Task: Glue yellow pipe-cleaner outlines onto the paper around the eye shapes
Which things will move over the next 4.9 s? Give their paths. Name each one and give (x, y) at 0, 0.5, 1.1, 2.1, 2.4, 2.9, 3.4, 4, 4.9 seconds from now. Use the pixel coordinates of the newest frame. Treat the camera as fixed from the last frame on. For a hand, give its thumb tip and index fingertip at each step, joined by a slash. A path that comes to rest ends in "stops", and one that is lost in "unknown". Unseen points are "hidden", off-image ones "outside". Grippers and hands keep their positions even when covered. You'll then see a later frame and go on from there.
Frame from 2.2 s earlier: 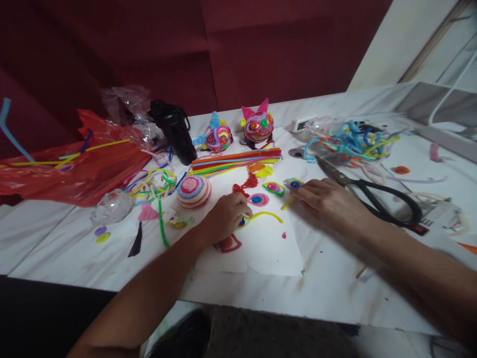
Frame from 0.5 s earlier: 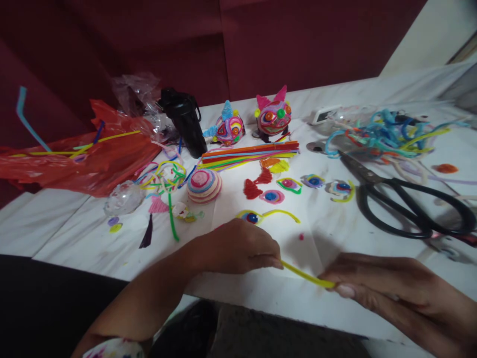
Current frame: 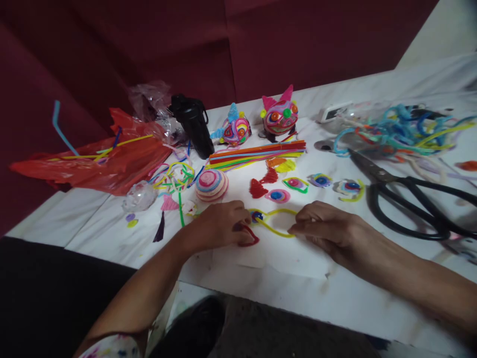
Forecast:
short yellow pipe cleaner: (275, 231) (269, 233) (257, 232) (256, 229) stops
left hand: (252, 239)/(249, 227) (245, 248)/(247, 229) (243, 219)/(241, 213) (242, 216)/(244, 217) stops
right hand: (302, 232)/(290, 242) (296, 235)/(284, 245) (282, 227)/(269, 236) (267, 226)/(268, 230) (270, 224)/(269, 231) (271, 220)/(268, 225) (273, 215)/(266, 212) (273, 215)/(262, 211) (272, 217)/(261, 215)

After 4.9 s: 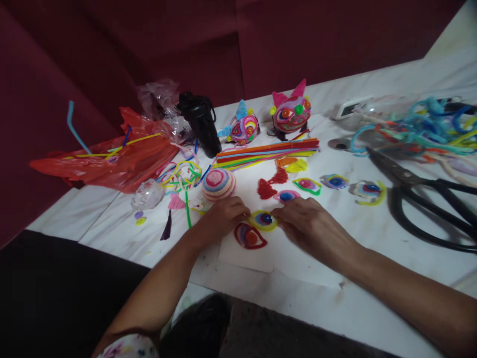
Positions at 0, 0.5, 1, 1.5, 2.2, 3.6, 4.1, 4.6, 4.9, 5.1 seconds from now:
short yellow pipe cleaner: (266, 229) (266, 229) (274, 229) (284, 222) (284, 217) (282, 220) (283, 218) (270, 229) stops
left hand: (247, 215)/(251, 218) (248, 215)/(251, 218) (247, 213)/(249, 217) (281, 229)/(278, 215) (279, 226)/(278, 216) (281, 228)/(283, 218) (284, 228)/(282, 214) (261, 196)/(263, 193) (257, 193)/(260, 192) (257, 191)/(260, 192)
right hand: (282, 219)/(269, 216) (283, 219)/(270, 216) (304, 212)/(285, 208) (303, 217)/(292, 215) (297, 213)/(293, 217) (319, 193)/(309, 197) (310, 211)/(298, 212) (279, 218)/(279, 225) (278, 218)/(278, 225) (280, 219)/(276, 220)

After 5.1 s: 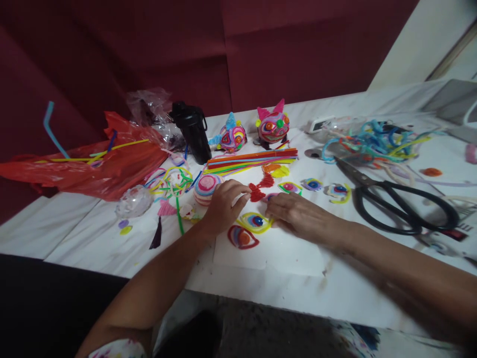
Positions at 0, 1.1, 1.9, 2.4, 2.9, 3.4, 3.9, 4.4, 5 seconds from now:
short yellow pipe cleaner: (262, 230) (286, 236) (283, 211) (307, 215) (311, 224) (325, 203) (348, 197) (335, 217) (329, 214)
left hand: (249, 194)/(252, 195) (277, 237)/(281, 234) (262, 216)/(266, 211) (272, 236)/(276, 224) (278, 254)/(282, 237) (280, 253)/(280, 230) (268, 227)/(275, 218) (266, 226)/(268, 221) (275, 239)/(283, 227)
right hand: (271, 219)/(267, 221) (293, 242)/(287, 242) (305, 215)/(296, 218) (300, 216)/(295, 219) (301, 216)/(297, 222) (302, 203)/(299, 203) (326, 198)/(321, 199) (321, 225)/(320, 212) (360, 213)/(344, 215)

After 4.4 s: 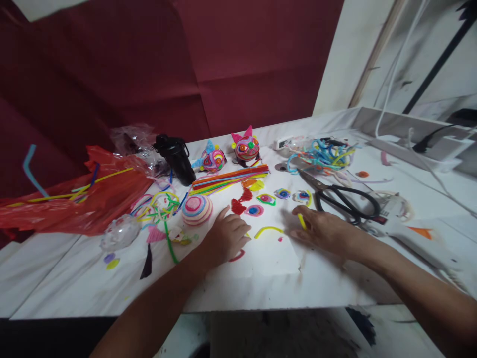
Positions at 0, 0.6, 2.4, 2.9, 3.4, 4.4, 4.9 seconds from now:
white hot glue gun: (414, 242) (414, 242) hidden (346, 258) (335, 258) (343, 254) (342, 254)
left hand: (250, 237)/(252, 232) (258, 248)/(264, 236) (252, 240)/(256, 225) (238, 242)/(241, 233) (257, 234)/(267, 235) (261, 229)/(257, 233) (256, 220)/(254, 224)
right hand: (294, 229)/(293, 218) (315, 215)/(306, 218) unknown

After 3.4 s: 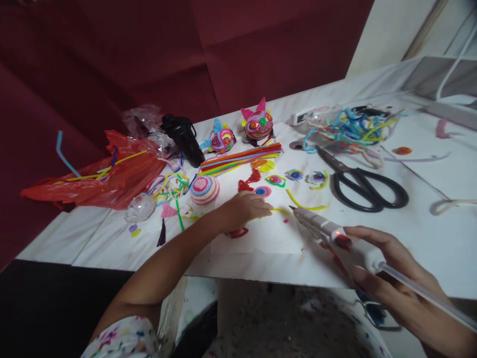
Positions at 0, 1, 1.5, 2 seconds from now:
left hand: (260, 215)/(271, 216) (265, 210)/(260, 214) (260, 201)/(258, 204) (257, 232)/(260, 213)
right hand: (347, 261)/(343, 233) (352, 257)/(353, 233) (352, 258)/(352, 232) unknown

